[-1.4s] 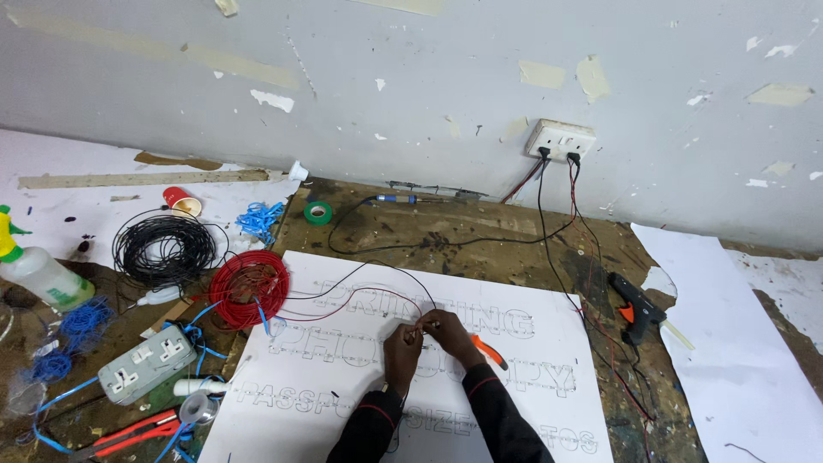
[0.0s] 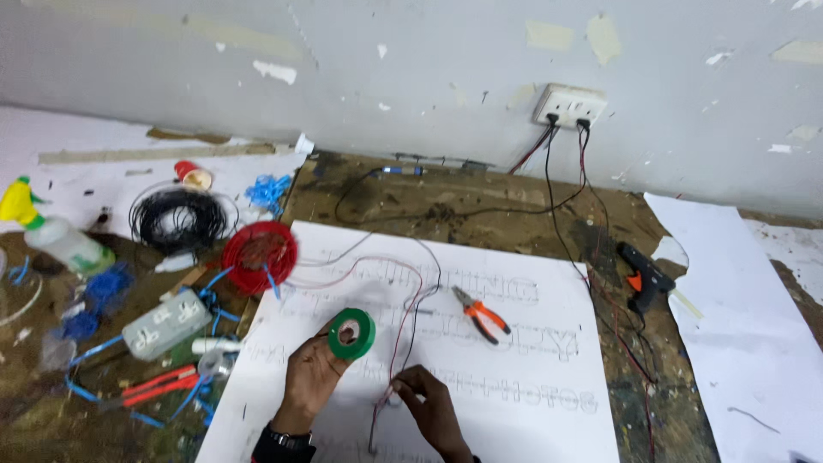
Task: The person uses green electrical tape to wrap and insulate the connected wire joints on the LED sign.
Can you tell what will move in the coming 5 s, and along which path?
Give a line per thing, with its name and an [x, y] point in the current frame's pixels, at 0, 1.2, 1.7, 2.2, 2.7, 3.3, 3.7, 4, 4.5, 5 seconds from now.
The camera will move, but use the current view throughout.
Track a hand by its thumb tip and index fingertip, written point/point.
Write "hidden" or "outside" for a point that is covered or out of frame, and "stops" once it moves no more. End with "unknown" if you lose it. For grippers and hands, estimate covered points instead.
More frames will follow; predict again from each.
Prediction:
green electrical tape roll: [351, 333] [315, 451] [293, 420] [292, 402] [262, 410] [283, 456] [255, 451] [252, 438] outside [89, 462]
joined red and black wires: [408, 328] [390, 341] stops
left hand: [328, 336]/[344, 317] [330, 431]/[347, 417] [303, 398]/[311, 380] [296, 388]/[303, 367] [273, 404]/[281, 369] [301, 438]/[325, 428] [285, 433]/[292, 416] [262, 429]/[286, 422] [180, 452]/[219, 443] [117, 457]/[151, 442]
right hand: [397, 388]/[395, 392] [343, 453]/[343, 450] outside outside outside outside outside outside outside [188, 396]/[185, 405]

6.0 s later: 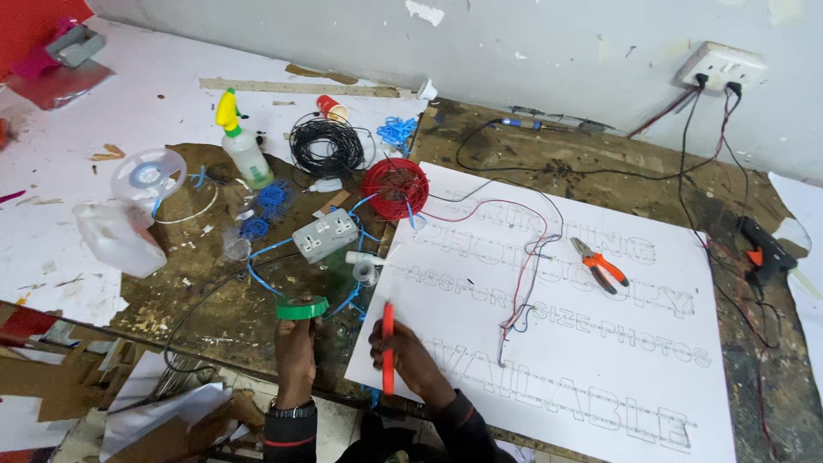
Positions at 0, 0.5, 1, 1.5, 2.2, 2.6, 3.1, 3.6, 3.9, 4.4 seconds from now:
green electrical tape roll: [301, 307] [370, 320] [392, 334] [410, 336] [426, 339] [428, 344] [422, 345] [428, 345] [432, 347] [424, 345]
red utility knife: [388, 347] [418, 399] [430, 395] [437, 389] [444, 387] [451, 396] [457, 393] [453, 395] stops
left hand: [304, 304]/[312, 299] [369, 314]/[375, 319] [389, 328]/[392, 319] [409, 330]/[423, 346] [426, 335]/[431, 355] [425, 334]/[436, 351] [427, 341]/[430, 334] [429, 341]/[434, 337] [432, 344]/[437, 336] [430, 342]/[434, 344]
right hand: [379, 346]/[377, 336] [403, 378]/[401, 394] [421, 372]/[416, 387] [435, 358]/[424, 371] [457, 344]/[432, 373] [453, 347]/[447, 385] [455, 344]/[456, 383] [461, 344]/[445, 382] [469, 342]/[442, 381] [457, 346]/[440, 382]

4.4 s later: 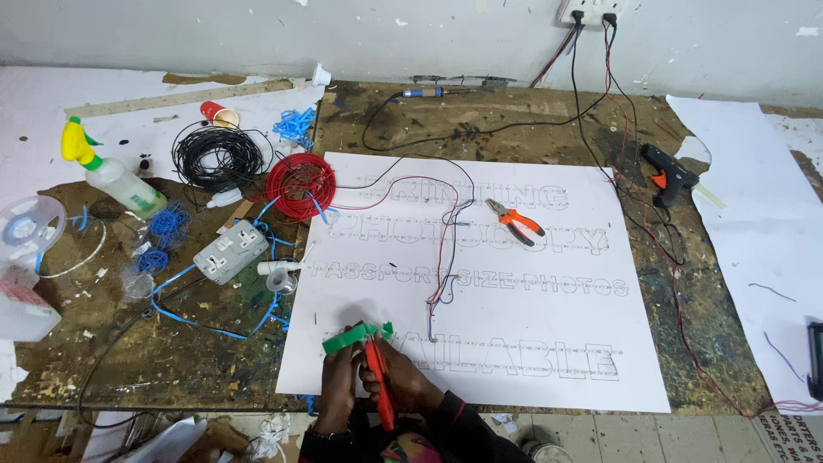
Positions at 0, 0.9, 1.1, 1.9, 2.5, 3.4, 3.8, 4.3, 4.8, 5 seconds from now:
green electrical tape roll: [345, 338] [349, 344] [350, 344] [288, 345] [316, 315] [313, 287] [306, 289] stops
red utility knife: [379, 382] [390, 385] [391, 384] [457, 372] [401, 294] stops
strip of green tape: hidden hidden hidden [312, 362] [347, 334] [445, 279] [458, 314] [440, 308] [442, 332] [442, 343]
left hand: [355, 332]/[362, 333] [356, 333]/[372, 334] [361, 334]/[363, 338] [307, 338]/[308, 331] [318, 307]/[339, 306] [317, 287]/[314, 317] [405, 314]/[400, 331] [447, 325]/[435, 320] [421, 323]/[421, 323] [448, 338]/[443, 346]
right hand: [376, 331]/[364, 370] [374, 341]/[371, 377] [373, 344]/[373, 376] [423, 355]/[436, 363] [357, 313]/[352, 342] [436, 291]/[438, 297] [455, 326]/[455, 329] [431, 348]/[440, 328] [454, 334]/[456, 311] [449, 337]/[445, 333]

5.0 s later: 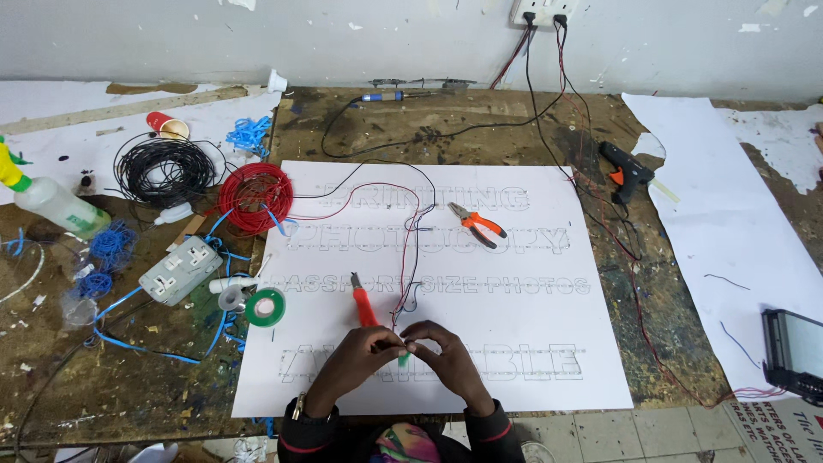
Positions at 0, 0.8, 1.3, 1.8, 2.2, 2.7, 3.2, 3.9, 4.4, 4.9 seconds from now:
strip of green tape: [403, 358] [437, 300] [416, 322] [419, 332] [413, 326] [410, 329] [412, 331] [414, 330] [413, 334] [413, 342]
joined red and black wires: [410, 252] [414, 249] [418, 248] [418, 250] [418, 249] [416, 248] [417, 249] [416, 248] [419, 244] [418, 237]
left hand: [408, 353]/[403, 361] [401, 314]/[396, 325] [405, 322]/[404, 324] [404, 329]/[407, 343] [403, 329]/[408, 335] [398, 336]/[395, 320] [405, 336]/[403, 333] [402, 333]/[403, 332] [398, 330]/[403, 330] [397, 328]/[404, 326]
right hand: [409, 351]/[405, 347] [442, 300]/[440, 307] [410, 318]/[413, 329] [404, 319]/[400, 323] [402, 322]/[402, 327] [403, 325]/[401, 332] [404, 327]/[402, 332] [406, 327]/[407, 337] [440, 366]/[455, 374] [412, 319]/[403, 335]

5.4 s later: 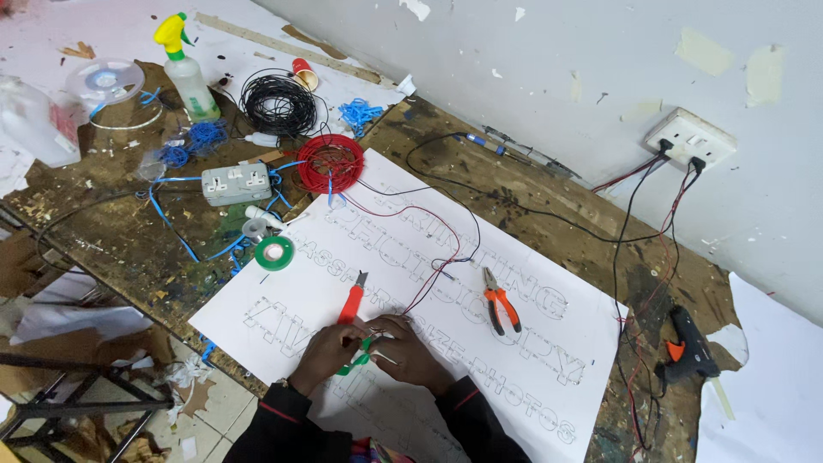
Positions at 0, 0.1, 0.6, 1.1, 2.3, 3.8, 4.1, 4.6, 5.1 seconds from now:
strip of green tape: [359, 356] [359, 356] [364, 334] [366, 338] [357, 326] [370, 338] [369, 344] [376, 357] [372, 350]
left hand: [361, 347]/[372, 342] [362, 344]/[371, 343] [367, 348]/[354, 357] [373, 351]/[367, 363] [373, 349]/[366, 363] [361, 347]/[363, 354] [372, 358]/[369, 354] [365, 354]/[363, 362] [364, 346]/[371, 357]
right hand: [369, 362]/[365, 355] [370, 362]/[368, 357] [366, 327]/[369, 328] [363, 327]/[373, 311] [360, 338]/[366, 339] [379, 369]/[390, 374] [373, 365]/[371, 348] [385, 362]/[385, 366] [391, 357]/[387, 354]

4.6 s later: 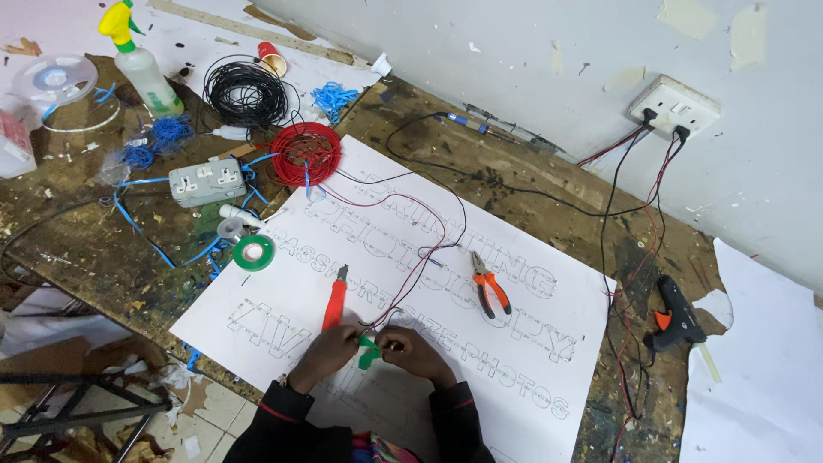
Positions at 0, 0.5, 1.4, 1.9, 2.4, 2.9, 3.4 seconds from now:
strip of green tape: [368, 351] [364, 345] [371, 351] [378, 349] [383, 353] [384, 362] [384, 363]
right hand: [377, 356]/[378, 360] [383, 350]/[379, 347] [384, 382]/[388, 388] [399, 386]/[407, 391] [404, 384]/[413, 398] [402, 402]/[411, 407] [405, 405]/[409, 402]

